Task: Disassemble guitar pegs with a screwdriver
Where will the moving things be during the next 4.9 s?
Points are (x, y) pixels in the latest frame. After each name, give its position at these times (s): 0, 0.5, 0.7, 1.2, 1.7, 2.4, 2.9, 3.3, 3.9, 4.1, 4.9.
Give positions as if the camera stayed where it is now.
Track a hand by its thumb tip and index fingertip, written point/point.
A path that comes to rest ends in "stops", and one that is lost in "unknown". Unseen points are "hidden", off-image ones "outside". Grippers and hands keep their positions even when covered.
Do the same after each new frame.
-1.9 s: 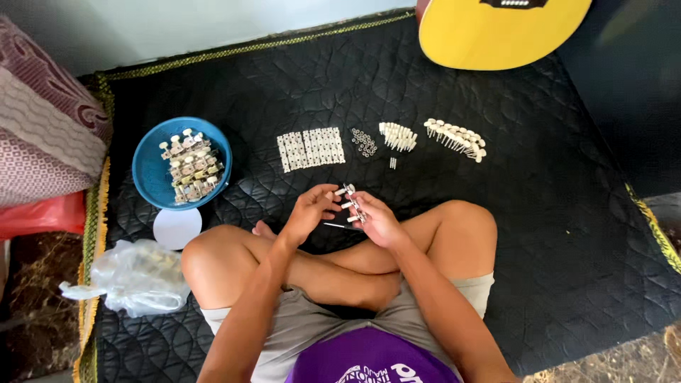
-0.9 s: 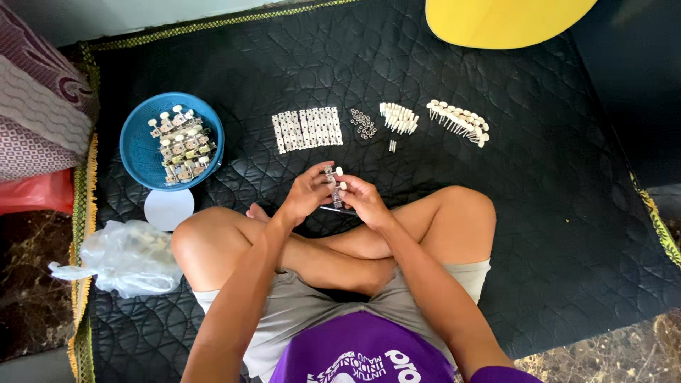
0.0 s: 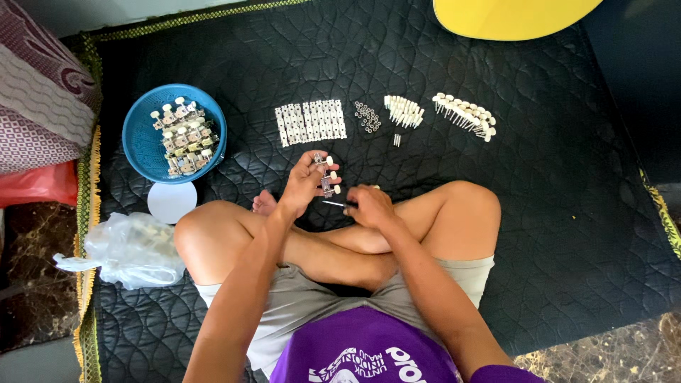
metal guitar tuner strip with white knobs: (327, 177) (323, 179) (320, 179) (322, 178) (323, 176) (323, 172) (323, 170) (325, 167) stops
black-handled screwdriver: (348, 206) (349, 189) (356, 173) (357, 169) (356, 167) (353, 166) (347, 176) (343, 180) (344, 184) (345, 184) (348, 177)
right hand: (347, 210)/(349, 200) (350, 198)/(353, 190) (355, 183)/(353, 170) (352, 176)/(352, 164) (350, 172)/(351, 162) (349, 173)/(347, 162) (344, 182)/(340, 172) (343, 183)/(338, 176) (345, 182)/(335, 179) (344, 183)/(335, 179) (344, 185)/(344, 172)

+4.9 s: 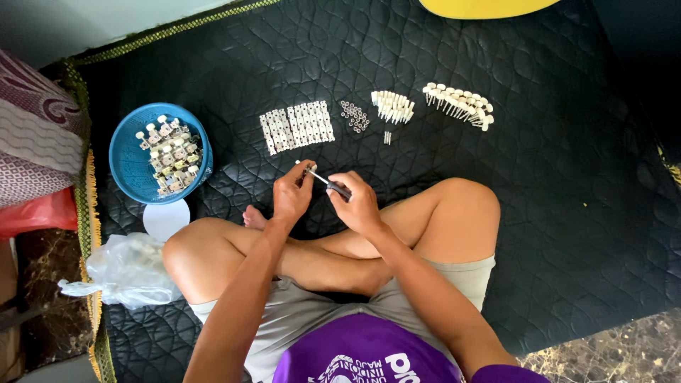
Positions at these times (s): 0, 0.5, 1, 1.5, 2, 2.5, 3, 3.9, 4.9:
right hand: (329, 192)/(328, 179) (329, 190)/(327, 177) (330, 186)/(329, 175) (339, 179)/(333, 176) (339, 182)/(331, 182) (338, 183)/(335, 201) (340, 181)/(333, 196) (334, 187)/(331, 181) (333, 186)/(330, 175)

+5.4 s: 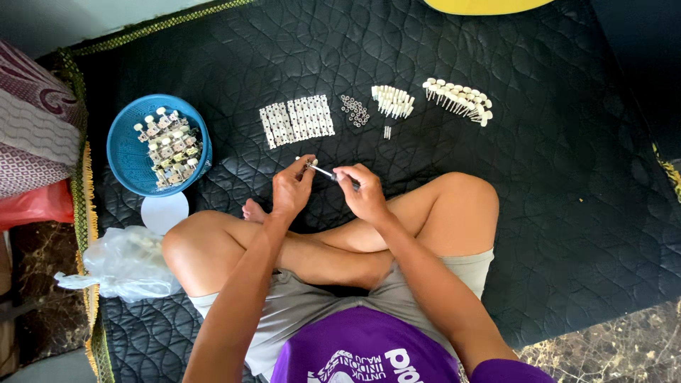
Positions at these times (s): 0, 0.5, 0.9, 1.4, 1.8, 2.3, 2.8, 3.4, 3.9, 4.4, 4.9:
metal guitar tuner strip with white knobs: (309, 165) (309, 165) (308, 166) (309, 167) (310, 168) (313, 173) (319, 185) (320, 195) (324, 201) (327, 191) (327, 180)
black-handled screwdriver: (335, 177) (335, 177) (336, 175) (336, 177) (337, 181) (341, 178) (347, 192) hidden hidden (351, 196) (351, 196)
small metal gear: hidden hidden hidden hidden hidden hidden hidden hidden (329, 187) (364, 134) (368, 124)
tuning key with white knob: (315, 162) (316, 163) (316, 164) (315, 165) (316, 166) (319, 165) (327, 172) hidden hidden (337, 179) (336, 167)
left hand: (311, 168)/(312, 155) (311, 169)/(313, 156) (312, 168)/(313, 157) (312, 171)/(313, 159) (312, 171)/(313, 160) (317, 168)/(317, 159) (326, 172)/(326, 165) (331, 186)/(329, 176) (334, 192)/(337, 185) (335, 181)/(335, 172) (337, 168)/(339, 160)
right hand: (339, 176)/(332, 170) (337, 178)/(335, 173) (338, 180)/(333, 170) (339, 178)/(335, 171) (337, 188)/(327, 173) (339, 184)/(331, 172) (345, 172)/(342, 164) (327, 186)/(325, 181) (332, 188)/(331, 184) (364, 133)/(367, 133) (367, 125)/(370, 125)

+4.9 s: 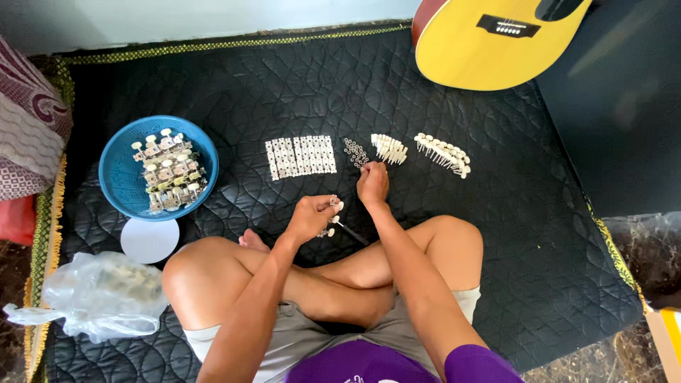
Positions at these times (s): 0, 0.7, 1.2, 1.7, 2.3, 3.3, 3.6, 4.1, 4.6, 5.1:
white string post: hidden (342, 204) (356, 200) (420, 159) (405, 155) (401, 164) (399, 162) (399, 161) (404, 161) hidden
tuning key with white knob: (338, 205) (338, 208) (339, 218) (339, 211) (343, 208) (340, 206) (337, 208) (337, 207) (339, 203) (352, 192)
left hand: (340, 206)/(341, 199) (340, 210)/(347, 203) (339, 219)/(346, 218) (339, 213)/(342, 208) (342, 209)/(345, 205) (337, 207)/(340, 201) (335, 209)/(338, 203) (334, 209)/(338, 203) (339, 216)/(341, 201) (339, 222)/(340, 208)
right hand: (363, 169)/(365, 169) (339, 201)/(333, 193) (359, 195)/(356, 187) (420, 158)/(424, 151) (403, 156)/(403, 148) (401, 166)/(404, 163) (394, 171)/(393, 168) (392, 170)/(392, 167) (357, 195)/(354, 187) (355, 194)/(351, 191)

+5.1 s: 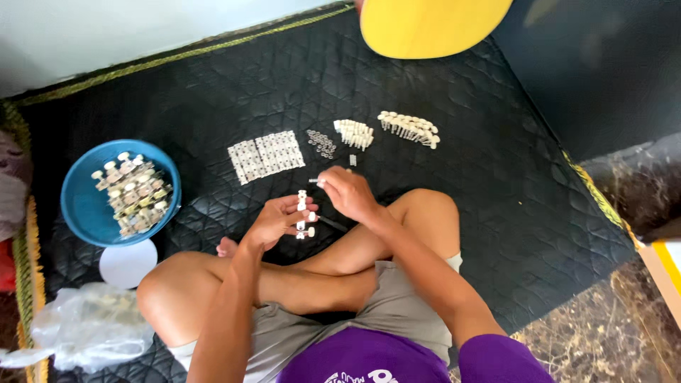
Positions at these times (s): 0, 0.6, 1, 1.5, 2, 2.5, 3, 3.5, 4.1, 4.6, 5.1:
metal guitar tuner strip with white knobs: (302, 215) (298, 207) (301, 208) (302, 209) (301, 208) (300, 204) (298, 201) (288, 197) (274, 195) (278, 195) (282, 196)
black-handled screwdriver: (330, 222) (330, 222) (330, 222) (330, 222) (330, 222) (330, 222) (330, 222) (330, 222) (325, 220) (313, 208) (310, 215)
tuning key with white knob: (318, 182) (437, 133) (430, 130) (403, 125) (402, 125) hidden hidden hidden hidden hidden hidden
left hand: (311, 214)/(311, 200) (306, 204)/(306, 193) (309, 205)/(310, 193) (309, 205)/(311, 195) (308, 206)/(310, 195) (306, 210)/(305, 188) (304, 210)/(301, 191) (294, 203)/(293, 187) (280, 199)/(278, 183) (286, 199)/(283, 187) (293, 200)/(288, 191)
right hand: (322, 183)/(317, 181) (440, 134)/(440, 129) (433, 131)/(431, 127) (404, 128)/(401, 125) (403, 127)/(400, 126) (400, 114)/(397, 112) (309, 201)/(305, 193) (314, 197)/(309, 191) (319, 226)/(323, 217) (311, 210)/(306, 203) (304, 215)/(297, 207)

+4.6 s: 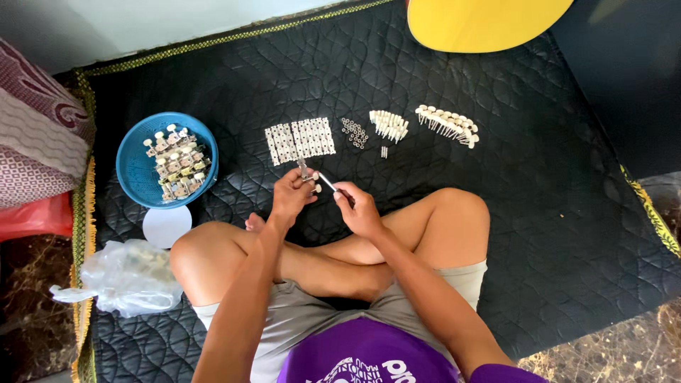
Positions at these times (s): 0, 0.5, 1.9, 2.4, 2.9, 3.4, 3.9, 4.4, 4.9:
black-handled screwdriver: (337, 191) (334, 198) (337, 208) (335, 202) (336, 207) (332, 201) stops
right hand: (336, 195)/(332, 187) (329, 199)/(322, 190) (335, 198)/(326, 197) (329, 203)/(326, 195) (333, 201)/(323, 199) (326, 206)/(325, 192) (337, 195)/(332, 197) (340, 197)/(331, 195) (331, 203)/(328, 194)

